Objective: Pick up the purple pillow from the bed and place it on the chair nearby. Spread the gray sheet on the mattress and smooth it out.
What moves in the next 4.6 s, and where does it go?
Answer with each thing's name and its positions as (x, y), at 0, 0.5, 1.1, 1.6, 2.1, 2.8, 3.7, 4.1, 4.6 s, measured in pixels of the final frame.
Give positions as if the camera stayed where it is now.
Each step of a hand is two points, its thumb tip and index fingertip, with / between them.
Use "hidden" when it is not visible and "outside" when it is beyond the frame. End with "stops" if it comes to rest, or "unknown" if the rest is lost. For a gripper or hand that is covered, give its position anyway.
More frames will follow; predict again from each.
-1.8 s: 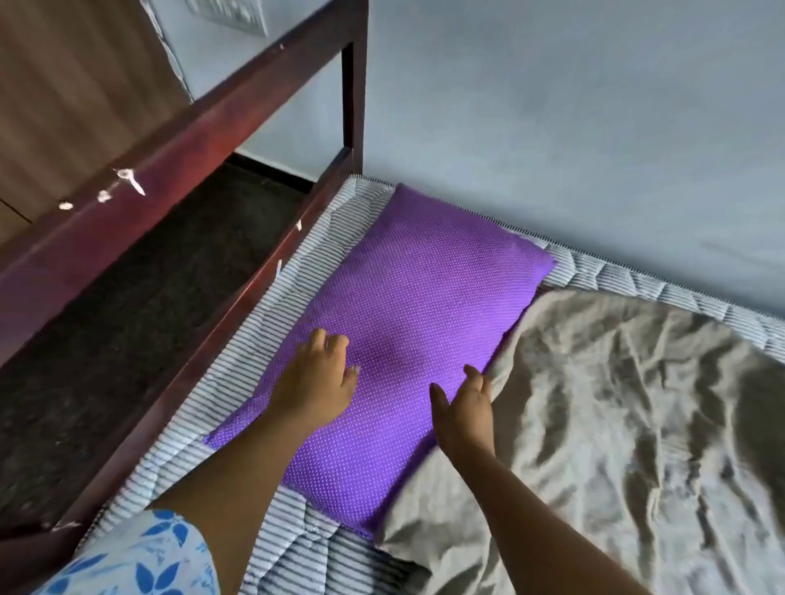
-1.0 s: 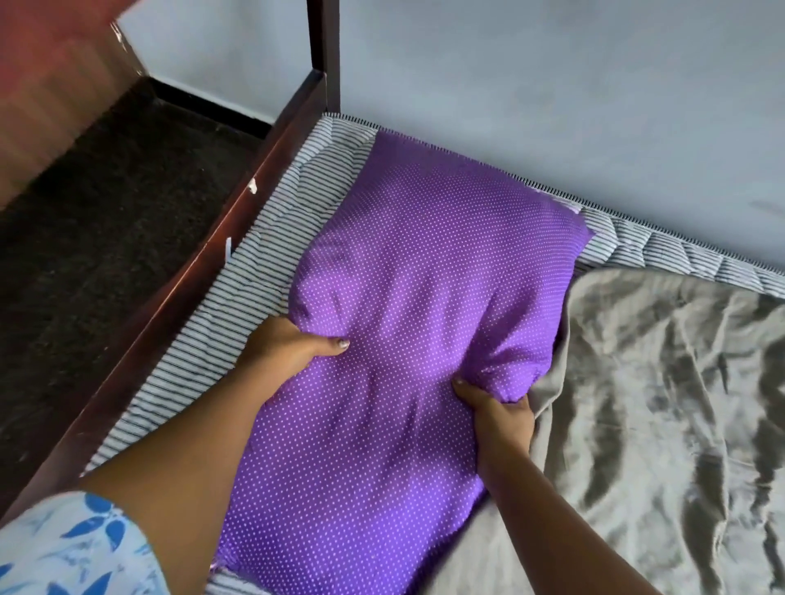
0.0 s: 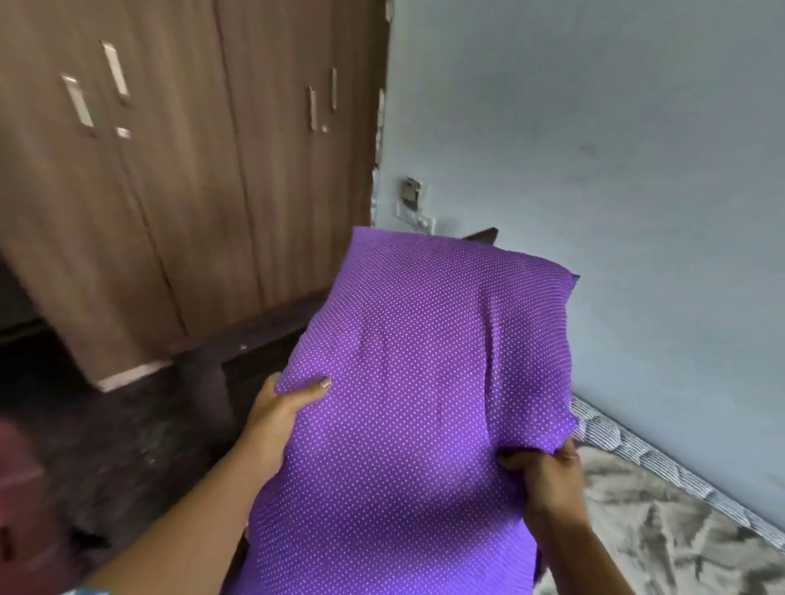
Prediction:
purple dotted pillow: (411, 429) (5, 532) outside outside outside outside hidden hidden hidden
gray bed sheet: (669, 534) (669, 534) (669, 534) (669, 534) (669, 534) (669, 534) (669, 534) (669, 534) outside
left hand: (338, 385)/(315, 370) outside outside outside outside outside outside outside outside
right hand: (501, 471)/(512, 436) (191, 482)/(208, 404) outside outside outside outside outside outside outside

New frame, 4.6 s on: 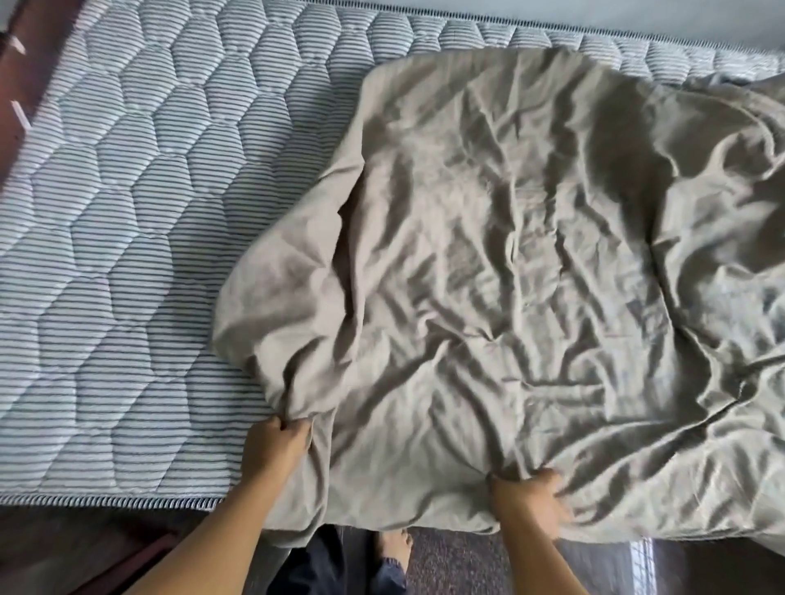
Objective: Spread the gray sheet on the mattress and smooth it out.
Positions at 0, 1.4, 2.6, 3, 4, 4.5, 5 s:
gray bed sheet: (527, 301) (392, 144) outside (73, 54) hidden hidden hidden

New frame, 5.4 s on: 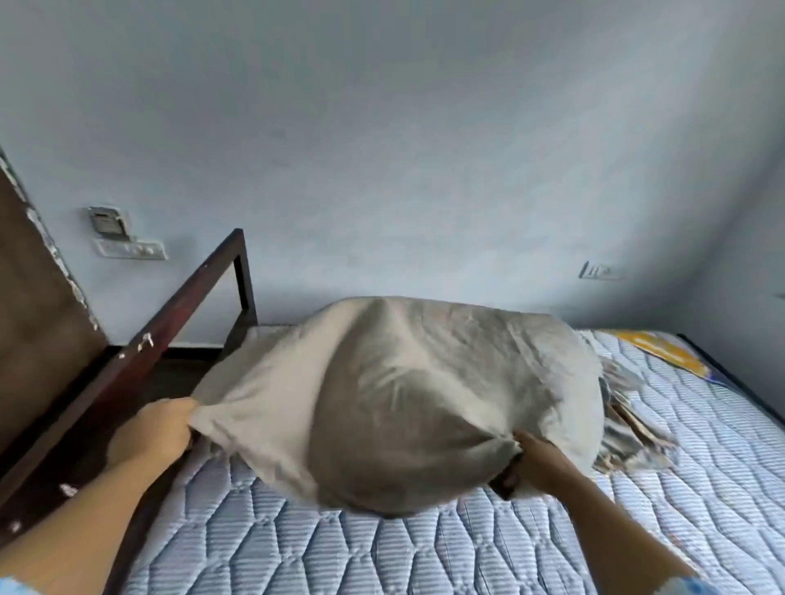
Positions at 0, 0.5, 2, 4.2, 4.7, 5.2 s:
gray bed sheet: (429, 399) (449, 507) (343, 519) (474, 488) (449, 487) (486, 482)
left hand: (182, 425)/(198, 422) outside outside outside outside outside/(558, 583)
right hand: (513, 456)/(510, 441) outside/(564, 582) outside unknown

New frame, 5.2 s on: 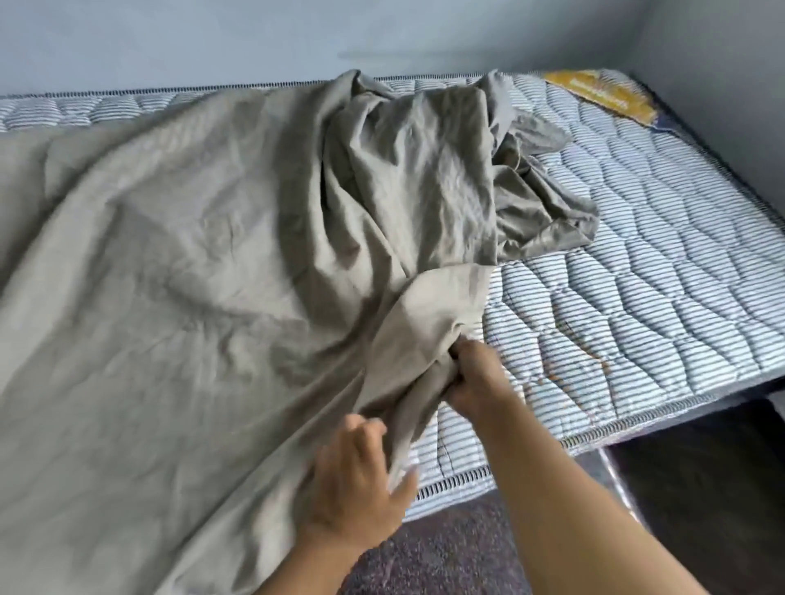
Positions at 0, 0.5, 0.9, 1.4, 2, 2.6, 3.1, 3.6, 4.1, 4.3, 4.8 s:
gray bed sheet: (264, 307) (361, 311) (439, 319) (494, 322) (573, 317) (590, 274) (659, 265) (679, 255) (718, 264) (745, 264) (754, 262)
left hand: (410, 470)/(376, 436) (418, 480)/(420, 478) (435, 470)/(432, 455) (601, 429)/(582, 372) (721, 416)/(694, 424) (640, 418)/(637, 413) (694, 348)/(692, 334) (691, 366)/(695, 361) (780, 315)/(768, 301) outside outside
right hand: (436, 348)/(426, 333) (586, 334)/(597, 304) outside (752, 336)/(749, 305) (708, 358)/(706, 362) (767, 244)/(739, 242) (765, 254)/(760, 253) outside outside outside unknown

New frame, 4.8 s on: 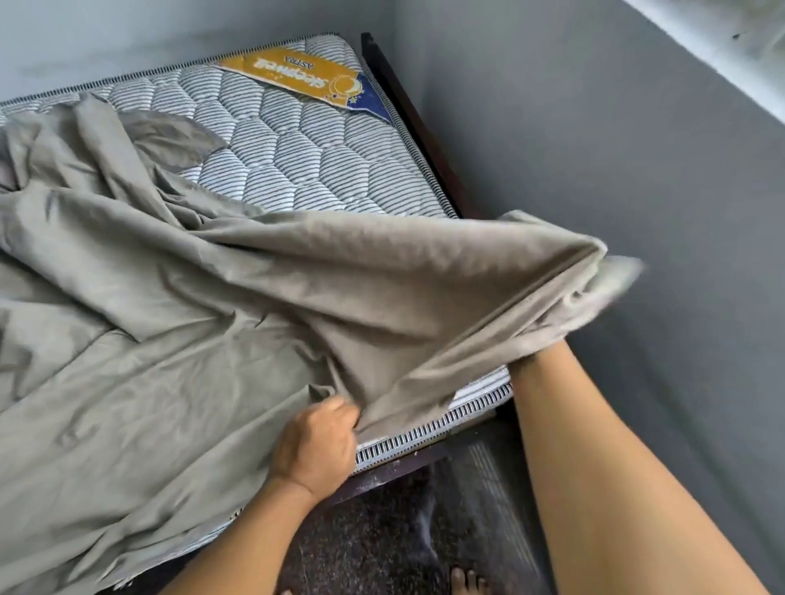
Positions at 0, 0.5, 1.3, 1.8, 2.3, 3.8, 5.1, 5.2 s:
gray bed sheet: (202, 331) (222, 331) (165, 352) outside outside outside outside outside
left hand: (347, 425)/(347, 438) (400, 439)/(403, 428) (309, 446)/(292, 421) outside/(80, 578) outside outside outside outside

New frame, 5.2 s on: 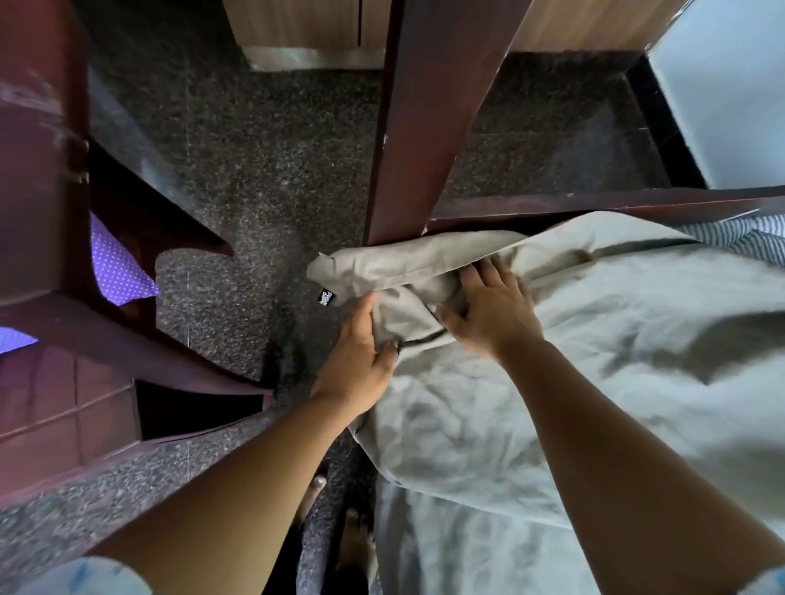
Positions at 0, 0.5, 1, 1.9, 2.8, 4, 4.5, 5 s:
gray bed sheet: (589, 405) (596, 423) (614, 487) outside (594, 591) (584, 585) (574, 575) outside
left hand: (390, 341)/(378, 291) (395, 393)/(388, 383) (374, 436)/(373, 433) (313, 518)/(319, 503) (363, 295)/(379, 284) (357, 290)/(381, 290) (342, 353)/(346, 335) (381, 408)/(375, 375)
right hand: (436, 306)/(461, 264) (419, 365)/(439, 325) (451, 462)/(472, 474) outside outside (423, 557)/(435, 544) (395, 538)/(408, 552) (378, 536)/(390, 550)

